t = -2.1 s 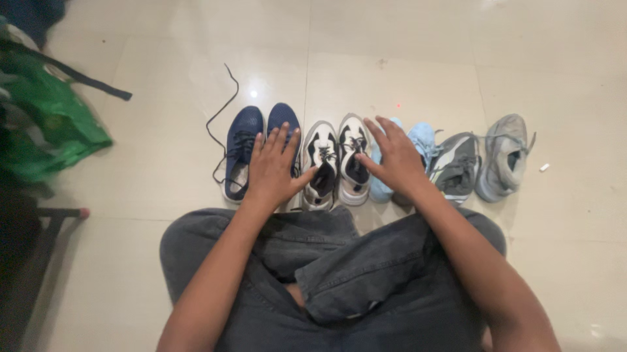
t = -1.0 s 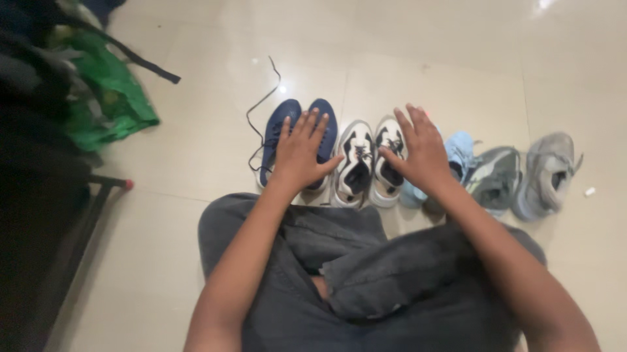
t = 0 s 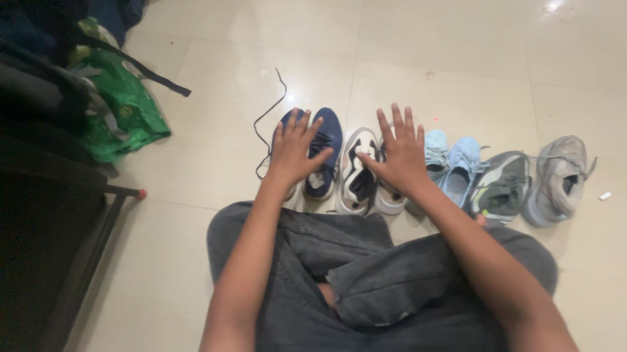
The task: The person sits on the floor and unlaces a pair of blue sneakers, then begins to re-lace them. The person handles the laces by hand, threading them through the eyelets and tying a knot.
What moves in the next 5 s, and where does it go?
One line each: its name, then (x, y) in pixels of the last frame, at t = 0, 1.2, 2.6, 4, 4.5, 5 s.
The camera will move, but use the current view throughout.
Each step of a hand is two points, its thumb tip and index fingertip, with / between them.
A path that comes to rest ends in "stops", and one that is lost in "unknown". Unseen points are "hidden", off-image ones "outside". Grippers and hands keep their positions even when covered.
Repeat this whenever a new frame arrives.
navy blue sneaker: (322, 154) (313, 147) (308, 156) (311, 156) (316, 158) (311, 162)
black shoelace: (321, 144) (318, 139) (323, 143) (304, 154) (320, 149) (317, 150)
left hand: (329, 153)/(318, 120) (315, 150)/(309, 137) (325, 127)/(327, 142) (257, 120)/(237, 104) (318, 157)/(317, 150) (321, 160)/(320, 150)
right hand: (359, 156)/(380, 108) (323, 149)/(326, 145) (331, 153)/(329, 147) (323, 161)/(322, 153) (323, 153)/(325, 151) (318, 145)/(324, 142)

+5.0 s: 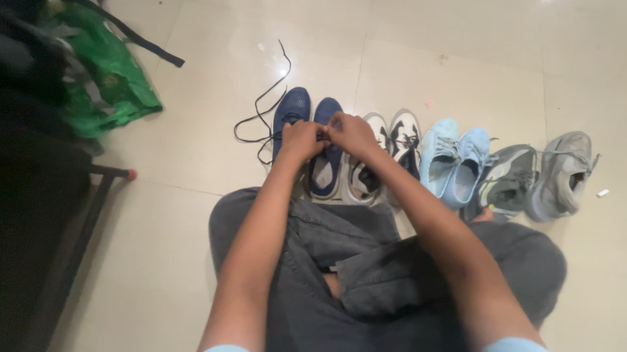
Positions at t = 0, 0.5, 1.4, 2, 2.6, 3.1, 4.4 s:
right hand: (326, 129)/(332, 126) (323, 119)/(322, 117) (338, 128)/(332, 120) (352, 122)/(351, 121) (326, 106)/(325, 103) (330, 137)/(332, 136) (329, 139)/(332, 138)

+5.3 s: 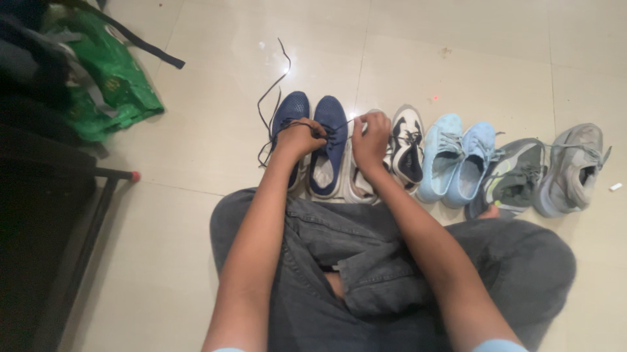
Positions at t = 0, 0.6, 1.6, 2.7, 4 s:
right hand: (354, 120)/(359, 121) (344, 124)/(349, 126) (350, 126)/(353, 115) (333, 136)/(337, 135) (333, 143)/(331, 134)

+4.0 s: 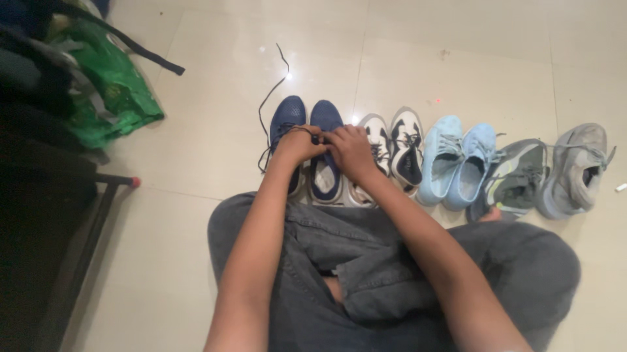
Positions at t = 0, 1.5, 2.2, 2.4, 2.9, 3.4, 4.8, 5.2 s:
left hand: (327, 150)/(319, 142) (311, 150)/(316, 142) (315, 158)/(314, 152) (321, 153)/(313, 151) (323, 158)/(314, 144) (315, 157)/(317, 141) (321, 125)/(314, 132) (336, 136)/(340, 129)
right hand: (329, 148)/(328, 139) (320, 148)/(322, 144) (328, 132)/(333, 131) (359, 127)/(365, 114) (323, 146)/(330, 141) (332, 138)/(330, 131) (338, 151)/(340, 154) (338, 123)/(335, 123)

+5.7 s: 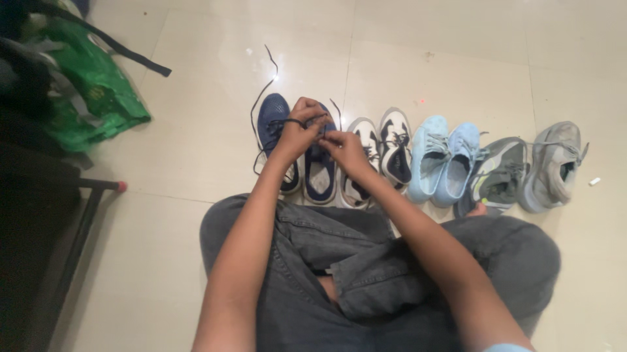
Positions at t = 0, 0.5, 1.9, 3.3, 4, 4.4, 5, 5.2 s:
black shoelace: (317, 128) (321, 119) (309, 127) (319, 127) (309, 120) (309, 129) (308, 137) (307, 137)
left hand: (325, 120)/(325, 117) (332, 133)/(329, 120) (298, 96)/(303, 98) (300, 103)/(298, 112) (297, 109)/(288, 80) (304, 141)/(300, 140) (312, 146)/(300, 143) (314, 148)/(300, 144)
right hand: (321, 141)/(320, 139) (349, 108)/(342, 107) (321, 146)/(324, 140) (348, 116)/(348, 116) (306, 127)/(314, 126) (310, 121)/(309, 116) (315, 135)/(310, 132) (313, 138)/(313, 135)

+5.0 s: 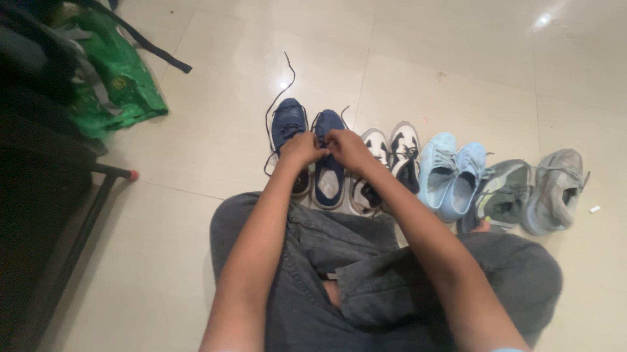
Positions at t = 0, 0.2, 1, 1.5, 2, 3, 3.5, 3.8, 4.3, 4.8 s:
black shoelace: (324, 143) (324, 144) (325, 140) (335, 143) (336, 145) (347, 144) (343, 141) (338, 143) (328, 136) (346, 141)
right hand: (331, 142)/(327, 139) (329, 145)/(330, 142) (334, 143)/(330, 141) (350, 136)/(354, 147) (346, 136)/(344, 141) (376, 134)/(372, 144) (382, 114)/(379, 114) (372, 106)/(369, 107) (334, 94)/(330, 99) (393, 85)/(391, 95)

